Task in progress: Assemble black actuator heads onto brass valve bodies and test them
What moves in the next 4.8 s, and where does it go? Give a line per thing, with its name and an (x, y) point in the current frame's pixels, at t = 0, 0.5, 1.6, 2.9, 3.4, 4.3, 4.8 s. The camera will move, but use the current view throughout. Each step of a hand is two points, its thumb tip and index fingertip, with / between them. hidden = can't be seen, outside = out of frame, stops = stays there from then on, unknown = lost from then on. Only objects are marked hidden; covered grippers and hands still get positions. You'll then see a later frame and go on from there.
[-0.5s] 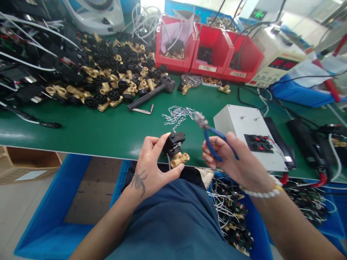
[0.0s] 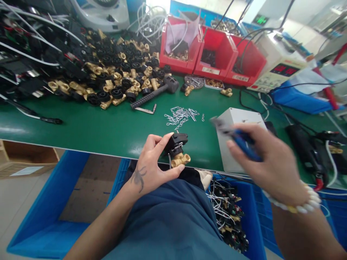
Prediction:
black actuator and brass valve assembly: (178, 149) (178, 149) (178, 149) (168, 141) (176, 145) (174, 145) (173, 148)
blue-handled cutting pliers: (235, 136) hidden (280, 121) (198, 146) stops
dark gray rubber mallet: (159, 91) (159, 91) (159, 91) (188, 79) (284, 116) (264, 122) (199, 140)
left hand: (178, 162)/(175, 133) (179, 162)/(174, 133) (179, 162)/(175, 134) (172, 153)/(165, 127) (179, 155)/(173, 128) stops

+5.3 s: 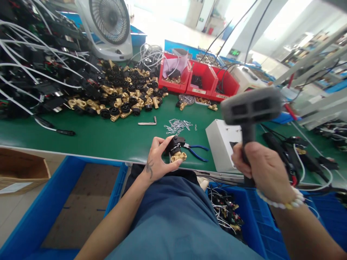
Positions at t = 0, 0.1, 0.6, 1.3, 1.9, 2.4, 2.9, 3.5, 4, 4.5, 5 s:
black actuator and brass valve assembly: (177, 149) (177, 149) (174, 150) (177, 150) (176, 150) (179, 150) (185, 147) (175, 148) (176, 152) (171, 154) (171, 141)
dark gray rubber mallet: (249, 123) (259, 119) (195, 144) (240, 127) (209, 138) (244, 121) (335, 71) (228, 106) (189, 121) (168, 133) (225, 115)
left hand: (178, 159)/(173, 137) (178, 159)/(174, 137) (178, 159)/(174, 137) (179, 160)/(175, 137) (179, 161)/(175, 137) (180, 158)/(175, 136) (229, 161)/(220, 149) (185, 154)/(178, 138) (181, 158)/(175, 143) (173, 160)/(169, 146) (176, 152)/(165, 139)
right hand: (235, 144)/(231, 163) (237, 143)/(230, 162) (205, 157)/(213, 170) (229, 154)/(225, 153) (221, 161)/(224, 172) (233, 152)/(234, 164) (264, 111)/(221, 118) (199, 135)/(196, 136) (180, 146)/(179, 144) (176, 149)/(176, 152) (224, 141)/(214, 142)

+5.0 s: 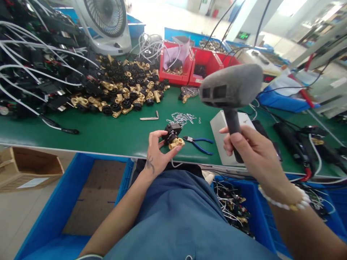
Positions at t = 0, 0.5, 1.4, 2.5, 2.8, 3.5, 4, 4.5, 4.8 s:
black actuator and brass valve assembly: (174, 136) (175, 139) (174, 141) (177, 141) (177, 141) (177, 141) (175, 143) (178, 141) (178, 141)
dark gray rubber mallet: (231, 103) (263, 96) (195, 132) (210, 125) (260, 95) (242, 105) (199, 133) (251, 102) (241, 109)
left hand: (179, 146)/(168, 134) (180, 149)/(169, 128) (180, 150)/(169, 127) (182, 152)/(173, 128) stops
right hand: (230, 132)/(219, 135) (251, 135)/(230, 146) (216, 148)/(226, 162) (223, 141)/(231, 162) (239, 132)/(235, 156) (236, 132)/(233, 158) (217, 149)/(232, 167) (237, 132)/(234, 157) (237, 134)/(234, 158)

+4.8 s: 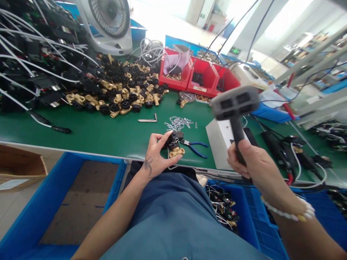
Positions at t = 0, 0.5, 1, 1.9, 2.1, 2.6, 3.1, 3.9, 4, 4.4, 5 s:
dark gray rubber mallet: (236, 117) (191, 115) (167, 129) (193, 139) (252, 105) (261, 104) (194, 141) (213, 124) (252, 100) (219, 122) (236, 110)
right hand: (232, 140)/(229, 162) (187, 145)/(187, 142) (177, 145)/(182, 146) (211, 149)/(219, 165) (248, 130)/(235, 153) (241, 132)/(232, 154) (208, 154)/(227, 169) (219, 141)/(232, 163) (238, 124)/(236, 153) (221, 136)/(226, 162) (226, 133)/(228, 159)

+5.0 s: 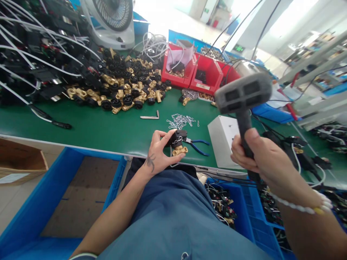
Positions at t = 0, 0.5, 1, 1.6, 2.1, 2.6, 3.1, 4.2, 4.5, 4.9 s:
black actuator and brass valve assembly: (178, 142) (177, 145) (178, 144) (181, 147) (181, 149) (181, 145) stops
dark gray rubber mallet: (243, 108) (195, 141) (207, 130) (192, 118) (184, 127) (218, 113) (262, 117) (228, 131) (253, 119) (231, 132)
left hand: (182, 154)/(176, 131) (182, 154)/(176, 130) (183, 154)/(177, 131) (185, 157)/(179, 133) (186, 159)/(181, 136) (185, 156)/(176, 143) (184, 155)/(178, 145) stops
right hand: (233, 132)/(232, 158) (208, 148)/(220, 167) (214, 147)/(226, 166) (187, 144)/(188, 142) (185, 146)/(188, 146) (218, 130)/(210, 138) (253, 134)/(234, 152) (227, 142)/(227, 157) (241, 134)/(233, 153) (224, 142)/(226, 158)

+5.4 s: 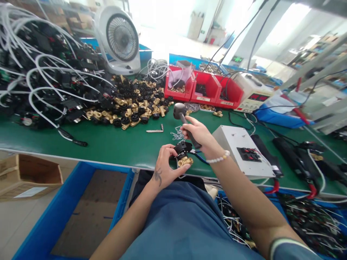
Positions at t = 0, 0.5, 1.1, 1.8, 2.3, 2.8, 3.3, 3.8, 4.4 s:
black actuator and brass valve assembly: (183, 154) (182, 153) (184, 156) (189, 161) stops
blue-handled cutting pliers: (199, 155) (199, 155) (207, 157) (197, 149) (237, 138) (220, 156) (208, 157) (250, 143) (206, 155)
dark gray rubber mallet: (184, 121) (165, 117) stops
left hand: (187, 165)/(177, 157) (185, 163)/(174, 155) (187, 166)/(177, 157) (193, 173)/(183, 164) (194, 171)/(183, 162) (192, 169)/(181, 162) stops
right hand: (179, 126)/(180, 121) (186, 132)/(183, 127) (210, 154)/(199, 157) (187, 160)/(190, 146) (217, 149)/(217, 135) (218, 155)/(213, 152) (213, 159)/(207, 154) (226, 147)/(225, 142) (214, 155)/(206, 152)

